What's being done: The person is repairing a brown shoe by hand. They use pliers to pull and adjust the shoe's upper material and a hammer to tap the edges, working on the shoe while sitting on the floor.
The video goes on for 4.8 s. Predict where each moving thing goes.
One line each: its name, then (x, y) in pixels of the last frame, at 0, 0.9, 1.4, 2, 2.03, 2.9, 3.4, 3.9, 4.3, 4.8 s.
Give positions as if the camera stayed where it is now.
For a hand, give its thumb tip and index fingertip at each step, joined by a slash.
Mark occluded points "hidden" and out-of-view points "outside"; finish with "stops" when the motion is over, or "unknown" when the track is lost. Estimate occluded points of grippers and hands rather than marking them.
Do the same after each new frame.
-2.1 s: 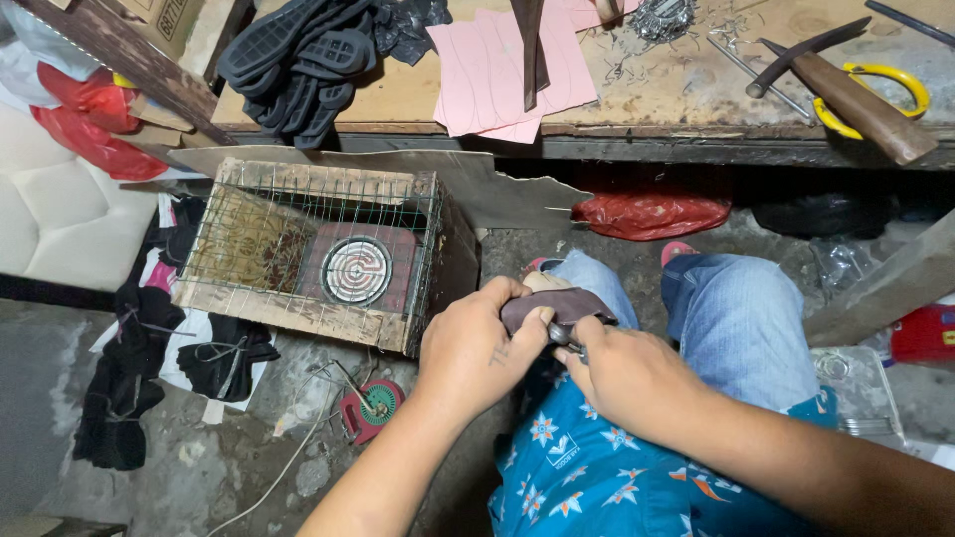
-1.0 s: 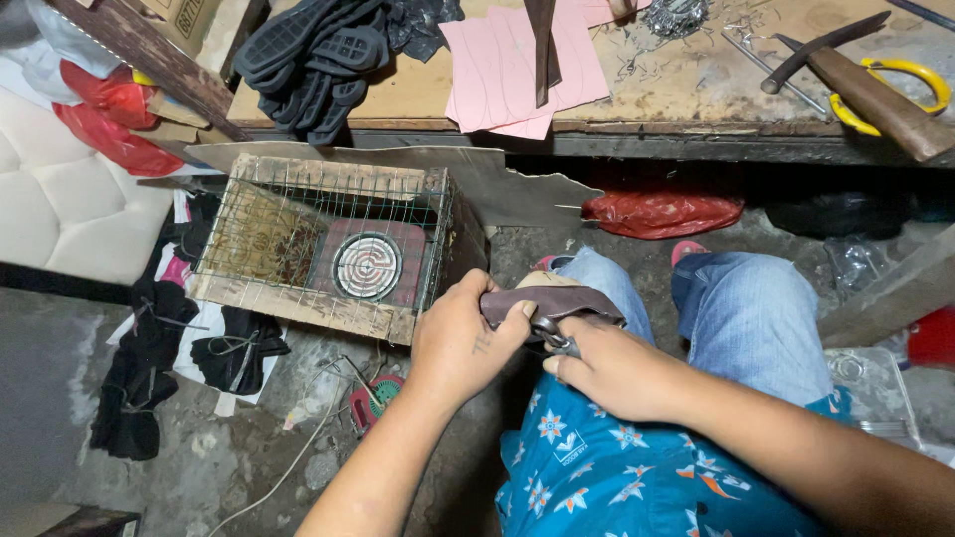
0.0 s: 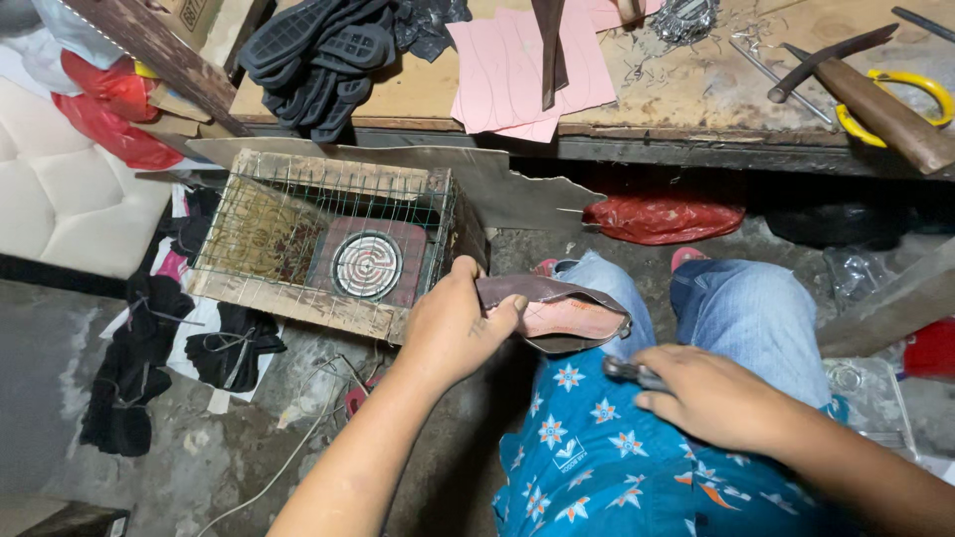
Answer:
brown shoe on a last: (552, 313) (667, 335) (662, 313) (664, 309) (665, 308) (666, 312) (665, 290) (616, 283) (649, 292) (690, 285)
grey-handled pliers: (642, 376) (762, 442) stops
wooden-handled hammer: (868, 98) (862, 83) (924, 213) (871, 377) (896, 392) (840, 341) (885, 114) (903, 109) stops
left hand: (517, 306)/(477, 285) (681, 350)/(708, 294) (679, 308)/(675, 291) (675, 298)/(672, 294) (675, 299)/(672, 294) (682, 305)/(678, 291) (670, 288)/(674, 222) (605, 254)/(606, 208) (635, 252)/(640, 211) (717, 289)/(717, 247)
right hand: (642, 405)/(631, 364) (819, 129)/(887, 99) (862, 270)/(895, 237) (813, 392)/(810, 367) (810, 391)/(810, 366) (804, 368)/(814, 356) (877, 156)/(916, 107) (745, 184)/(753, 149) (665, 230)/(671, 209) (730, 281)/(727, 256)

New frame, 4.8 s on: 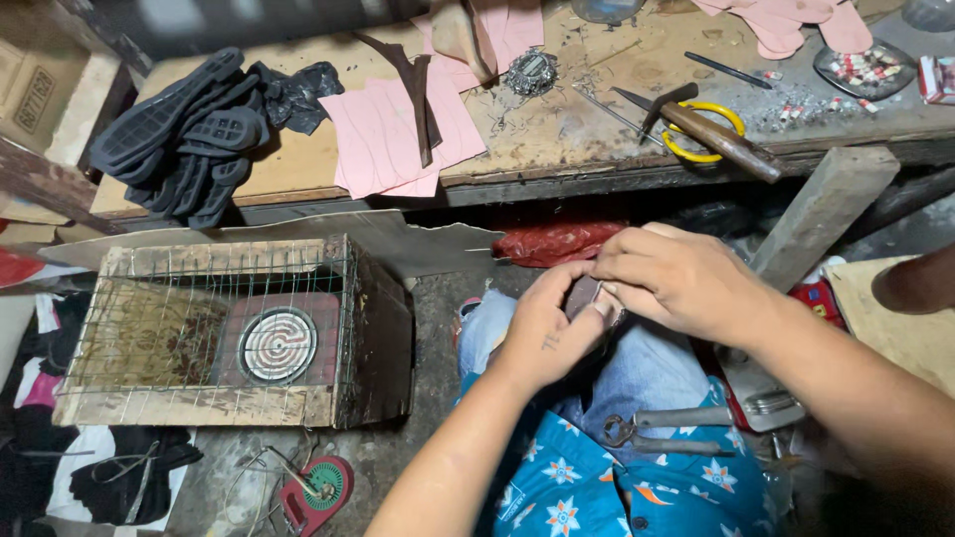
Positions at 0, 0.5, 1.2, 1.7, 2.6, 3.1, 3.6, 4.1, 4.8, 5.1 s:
brown shoe on a last: (582, 306) (567, 327) (569, 318) (576, 331) (578, 319) (576, 326) (578, 328) stops
grey-handled pliers: (662, 431) (662, 431) (747, 345) (690, 330) (676, 304) (673, 316) (669, 322) (673, 331) (670, 326) (673, 317)
left hand: (604, 305)/(597, 267) (634, 312)/(628, 276) (626, 321)/(628, 262) (636, 330)/(636, 271) (641, 304)/(639, 273) (634, 322)/(642, 287) (639, 328)/(643, 289) (636, 321)/(630, 281) (630, 325)/(652, 286) (629, 333)/(652, 289)
right hand: (612, 296)/(604, 274) (645, 336)/(657, 304) (723, 368)/(714, 331) (670, 345)/(688, 318) (645, 306)/(654, 298) (665, 339)/(674, 307) (672, 354)/(679, 337) (675, 360)/(674, 332) (665, 340)/(669, 323) (694, 334)/(687, 320)

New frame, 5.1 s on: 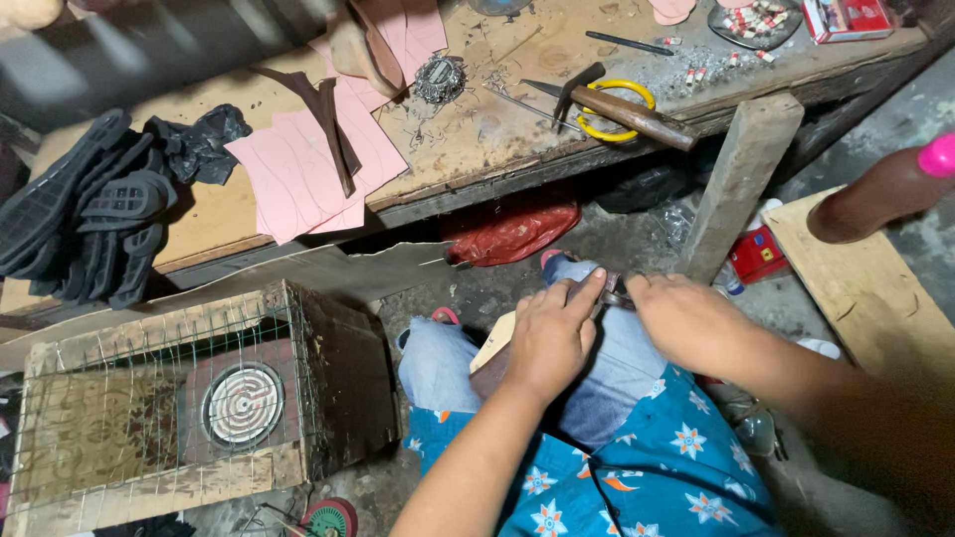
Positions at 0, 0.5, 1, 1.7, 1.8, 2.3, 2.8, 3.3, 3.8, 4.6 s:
grey-handled pliers: (624, 297) (617, 298) (616, 303) (617, 303) (619, 299) (633, 319) (640, 306) (632, 294) (626, 306) (632, 302)
left hand: (587, 320)/(600, 272) (593, 296)/(583, 269) (597, 298)/(592, 266) (600, 295)/(595, 267) (597, 294)/(594, 263) (588, 309)/(597, 267) (594, 308)/(609, 273) (606, 301)/(617, 267) stops
right hand: (650, 307)/(641, 294) (638, 322)/(631, 306) (630, 326)/(635, 311) (633, 322)/(638, 309) (630, 323)/(633, 299) (637, 344)/(619, 343) (642, 332)/(628, 323) (657, 304)/(654, 293) (660, 338)/(659, 326) (670, 316)/(665, 302)

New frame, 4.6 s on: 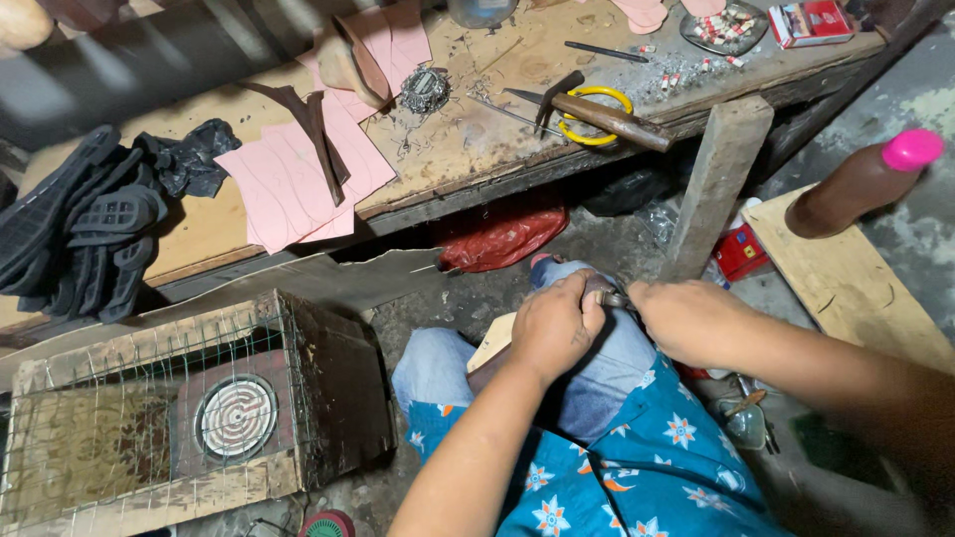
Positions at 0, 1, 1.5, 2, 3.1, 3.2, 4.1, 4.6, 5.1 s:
right hand: (656, 313)/(651, 300) (647, 320)/(632, 297) (657, 326)/(649, 314) (660, 318)/(665, 312) (641, 334)/(618, 308) (641, 332)/(619, 305) (638, 336)/(639, 327) (624, 335)/(607, 320) (596, 435)/(590, 433)

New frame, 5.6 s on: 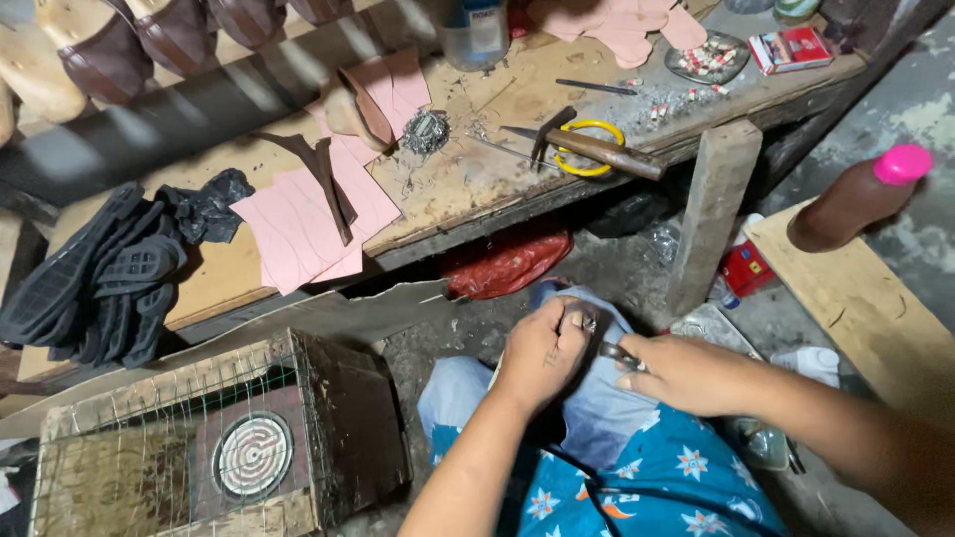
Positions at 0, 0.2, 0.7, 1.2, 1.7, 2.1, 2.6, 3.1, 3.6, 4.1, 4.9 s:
brown shoe on a last: (555, 346) (556, 346) (552, 352) (548, 355) (552, 356) (552, 358) (550, 354) (548, 355) (550, 353) (552, 350) (533, 349)
grey-handled pliers: (624, 357) (635, 354) (619, 337) (619, 325) (605, 332) (622, 330) (597, 329) (602, 329) (627, 370) (616, 420) (661, 452)
left hand: (577, 317)/(580, 308) (569, 312)/(574, 302) (575, 311)/(582, 299) (589, 318)/(586, 311) (589, 321)/(594, 309) (586, 328)/(587, 308) (581, 317)/(589, 308) (570, 327)/(573, 305) (570, 328)/(575, 310) (577, 330)/(573, 308) (595, 333)/(581, 313)
right hand: (627, 391)/(627, 360) (644, 384)/(622, 334) (625, 361)/(618, 339) (636, 344)/(640, 324) (631, 351)/(634, 343) (620, 357)/(624, 349) (625, 336)/(631, 328) (610, 354)/(607, 328) (589, 370)/(603, 373) (625, 458)/(630, 415) (604, 180)/(619, 159)

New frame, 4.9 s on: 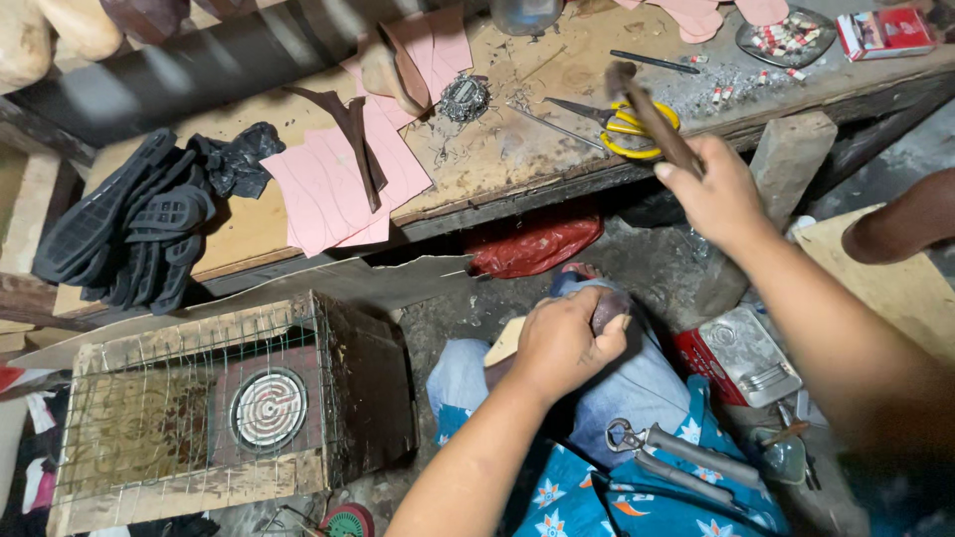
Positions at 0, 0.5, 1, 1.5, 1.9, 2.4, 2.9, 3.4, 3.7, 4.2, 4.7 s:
brown shoe on a last: (555, 337) (546, 350) (545, 350) (546, 349) (542, 346) (562, 352) stops
wooden-handled hammer: (658, 127) (727, 313) (696, 297) (708, 298) (675, 336) (695, 313) (689, 320) (713, 347) (730, 354) (662, 323) (740, 309)
left hand: (622, 327)/(610, 305) (633, 339)/(618, 319) (630, 336)/(606, 324) (634, 334)/(621, 312) (621, 334)/(604, 312) (584, 355)/(573, 309) (584, 349)/(579, 311) (586, 349)/(575, 309) (588, 349)/(577, 308) (578, 353)/(571, 310) (584, 355)/(585, 317)
right hand: (651, 166)/(670, 144) (681, 315)/(683, 318) (647, 317)/(657, 308) (653, 314)/(664, 309) (626, 336)/(649, 316) (674, 352)/(675, 340) (679, 357)/(692, 332) (677, 352)/(678, 339) (654, 350)/(664, 321) (665, 366)/(682, 352) (705, 342)/(703, 334)

